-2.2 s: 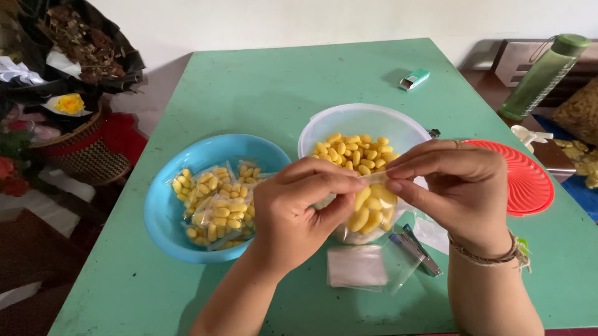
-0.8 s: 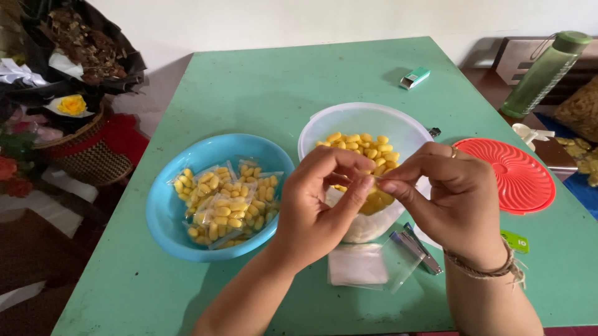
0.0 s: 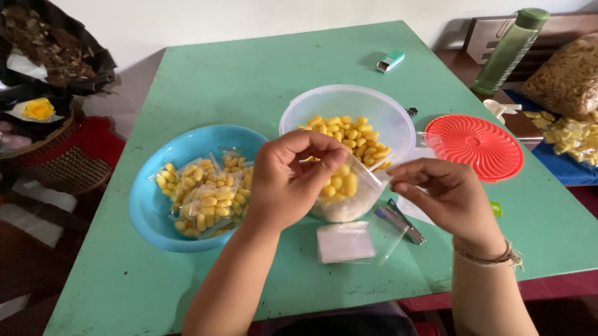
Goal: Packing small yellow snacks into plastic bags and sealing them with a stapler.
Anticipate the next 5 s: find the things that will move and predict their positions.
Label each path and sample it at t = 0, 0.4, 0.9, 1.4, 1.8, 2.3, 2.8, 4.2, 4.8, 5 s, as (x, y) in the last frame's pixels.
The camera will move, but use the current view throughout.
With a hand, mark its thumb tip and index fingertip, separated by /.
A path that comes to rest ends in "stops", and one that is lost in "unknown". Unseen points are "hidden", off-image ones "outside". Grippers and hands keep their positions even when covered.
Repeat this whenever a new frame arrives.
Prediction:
small clear bag of yellow snacks: (344, 185) (332, 182) (329, 176) (327, 180) (338, 177) (330, 181) (321, 167) (321, 143) (332, 139) (337, 136)
blue and metal stapler: (402, 221) (399, 218) (402, 206) (441, 192) (394, 165) (368, 161) (370, 150) (380, 137) (402, 138) (408, 138)
left hand: (342, 154)/(341, 152) (334, 152)/(334, 152) (334, 147)/(332, 146) (336, 149)/(335, 151) (345, 159)/(345, 155) (342, 158)/(340, 151) (346, 166)/(335, 128) (346, 158)/(334, 126) (354, 167)/(339, 120) (359, 165)/(344, 122)
right hand: (397, 189)/(391, 175) (399, 218)/(396, 201) (398, 217)/(400, 194) (454, 182)/(435, 180) (381, 194)/(370, 145) (351, 190)/(341, 155) (352, 169)/(355, 150) (387, 150)/(385, 168) (360, 156)/(371, 163) (360, 155)/(380, 164)

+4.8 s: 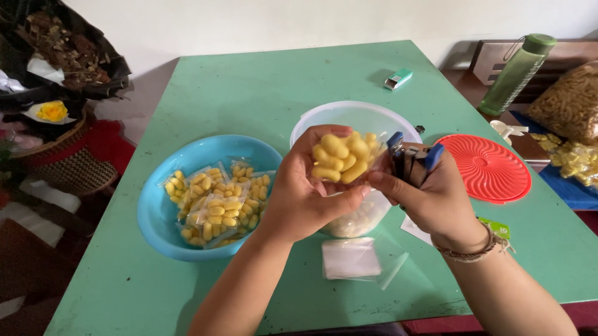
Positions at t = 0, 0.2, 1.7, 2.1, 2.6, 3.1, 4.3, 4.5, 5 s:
small clear bag of yellow snacks: (343, 158) (348, 155) (356, 175) (353, 174) (349, 185) (351, 186) (304, 237) (303, 250) (301, 243)
blue and metal stapler: (412, 161) (418, 161) (400, 200) (395, 199) (393, 200) (391, 210) (399, 240) (397, 243) (357, 257)
left hand: (364, 187)/(351, 141) (369, 185)/(355, 142) (372, 197)/(363, 156) (370, 195)/(359, 154) (369, 208)/(370, 170) (371, 202)/(368, 182) (321, 249)/(309, 226) (322, 252)/(304, 242) (339, 269)/(341, 246)
right hand: (369, 176)/(380, 183) (370, 175)/(389, 185) (383, 224)/(377, 188) (375, 216)/(401, 203) (370, 212)/(385, 203) (371, 224)/(391, 210) (369, 252)/(404, 219) (364, 264)/(395, 219) (337, 271)/(358, 250)

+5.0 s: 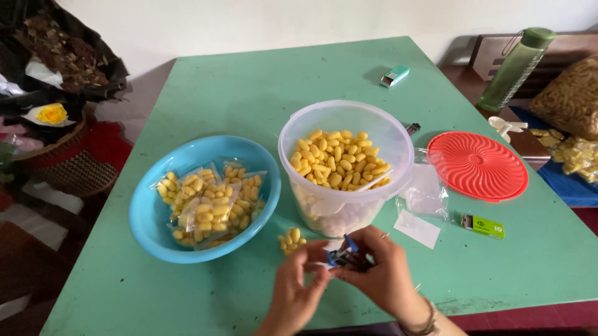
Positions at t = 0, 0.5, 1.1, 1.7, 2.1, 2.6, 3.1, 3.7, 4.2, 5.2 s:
blue and metal stapler: (347, 257) (338, 275) (294, 282) (312, 286) (307, 286) (307, 287) (306, 287) (305, 278) (307, 278) (317, 259)
lime green staple box: (483, 226) (483, 226) (483, 226) (483, 226) (477, 222) (474, 225) (467, 224) (479, 226) stops
left hand: (327, 269)/(332, 245) (334, 269)/(334, 263) (247, 276)/(267, 265) (334, 273)/(337, 279) (329, 272)/(332, 280) (330, 272)/(333, 281) (332, 277)/(332, 278) (332, 274)/(327, 270) (330, 273)/(327, 273) (332, 257)/(317, 247)
right hand: (328, 271)/(349, 249) (336, 276)/(335, 263) (344, 285)/(340, 275) (406, 242)/(409, 233) (481, 230)/(477, 219) (471, 226)/(475, 225) (469, 221)/(470, 221) (381, 256)/(377, 251) (365, 257)/(359, 253) (362, 276)/(357, 260)

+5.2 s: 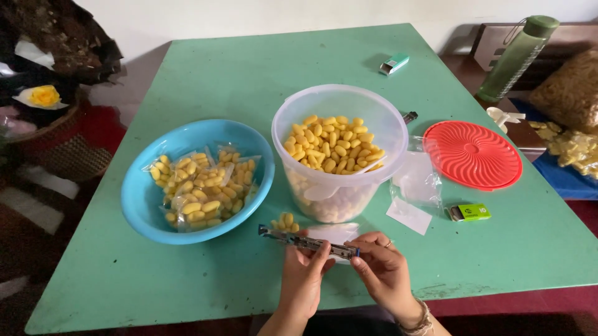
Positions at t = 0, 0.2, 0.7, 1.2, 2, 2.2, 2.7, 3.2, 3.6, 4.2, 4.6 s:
left hand: (324, 242)/(310, 232) (336, 255)/(308, 228) (336, 256)/(302, 226) (339, 259)/(307, 228) (325, 252)/(300, 226) (323, 250)/(301, 223) (323, 253)/(297, 226) (323, 249)/(306, 228) (321, 249)/(313, 236) (326, 255)/(316, 244) (322, 254)/(313, 243)
right hand: (353, 259)/(348, 244) (350, 263)/(347, 244) (344, 264)/(344, 245) (339, 267)/(344, 246) (341, 269)/(346, 249) stops

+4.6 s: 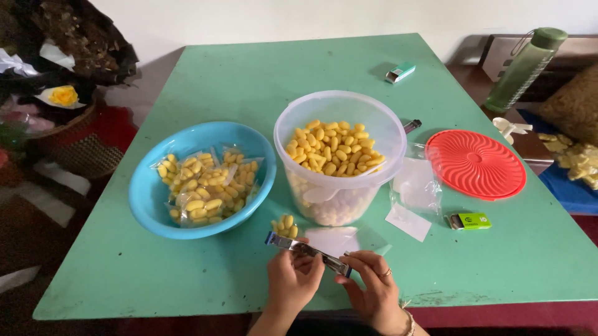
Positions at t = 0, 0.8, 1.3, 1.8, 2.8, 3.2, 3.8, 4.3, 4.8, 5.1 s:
left hand: (319, 257)/(311, 247) (291, 240)/(312, 243) (295, 241)/(312, 247) (301, 244)/(313, 248) (302, 245)/(316, 250) (302, 245)/(314, 248) (301, 244)/(313, 250) (316, 248)/(311, 252) (325, 257)/(310, 251) (324, 256)/(309, 253)
right hand: (338, 277)/(344, 258) (354, 260)/(351, 246) (381, 243)/(376, 234) (333, 254)/(327, 243) (317, 258)/(314, 251) (316, 267)/(313, 254) (333, 270)/(335, 254) (344, 260)/(346, 246) (339, 265)/(341, 239) (337, 263)/(338, 245)

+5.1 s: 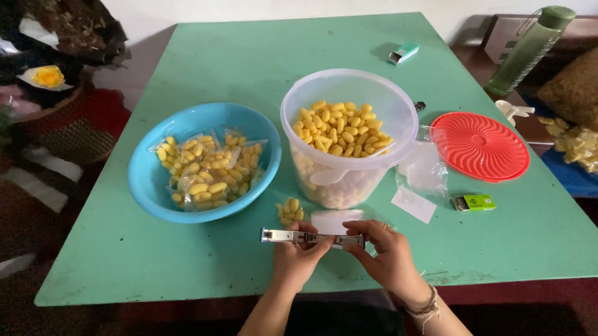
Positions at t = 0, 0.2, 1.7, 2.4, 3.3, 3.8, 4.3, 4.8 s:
small clear bag of yellow snacks: (291, 211) (291, 211) (291, 211) (291, 211) (304, 229) (310, 236) (313, 245) (316, 236)
blue and metal stapler: (313, 238) (318, 236) (352, 243) (368, 232) (340, 229) (353, 228) (365, 227) (367, 240)
left hand: (331, 238)/(316, 235) (323, 231)/(318, 232) (336, 252)/(339, 222) (298, 237)/(295, 228) (325, 246)/(306, 236) (327, 240)/(319, 242) (325, 233)/(317, 236) (328, 226)/(322, 239)
right hand: (345, 245)/(346, 226) (339, 241)/(338, 227) (345, 262)/(346, 228) (362, 234)/(370, 214) (315, 231)/(321, 234) (325, 232)/(327, 231) (335, 237)/(336, 226) (369, 227)/(329, 222)

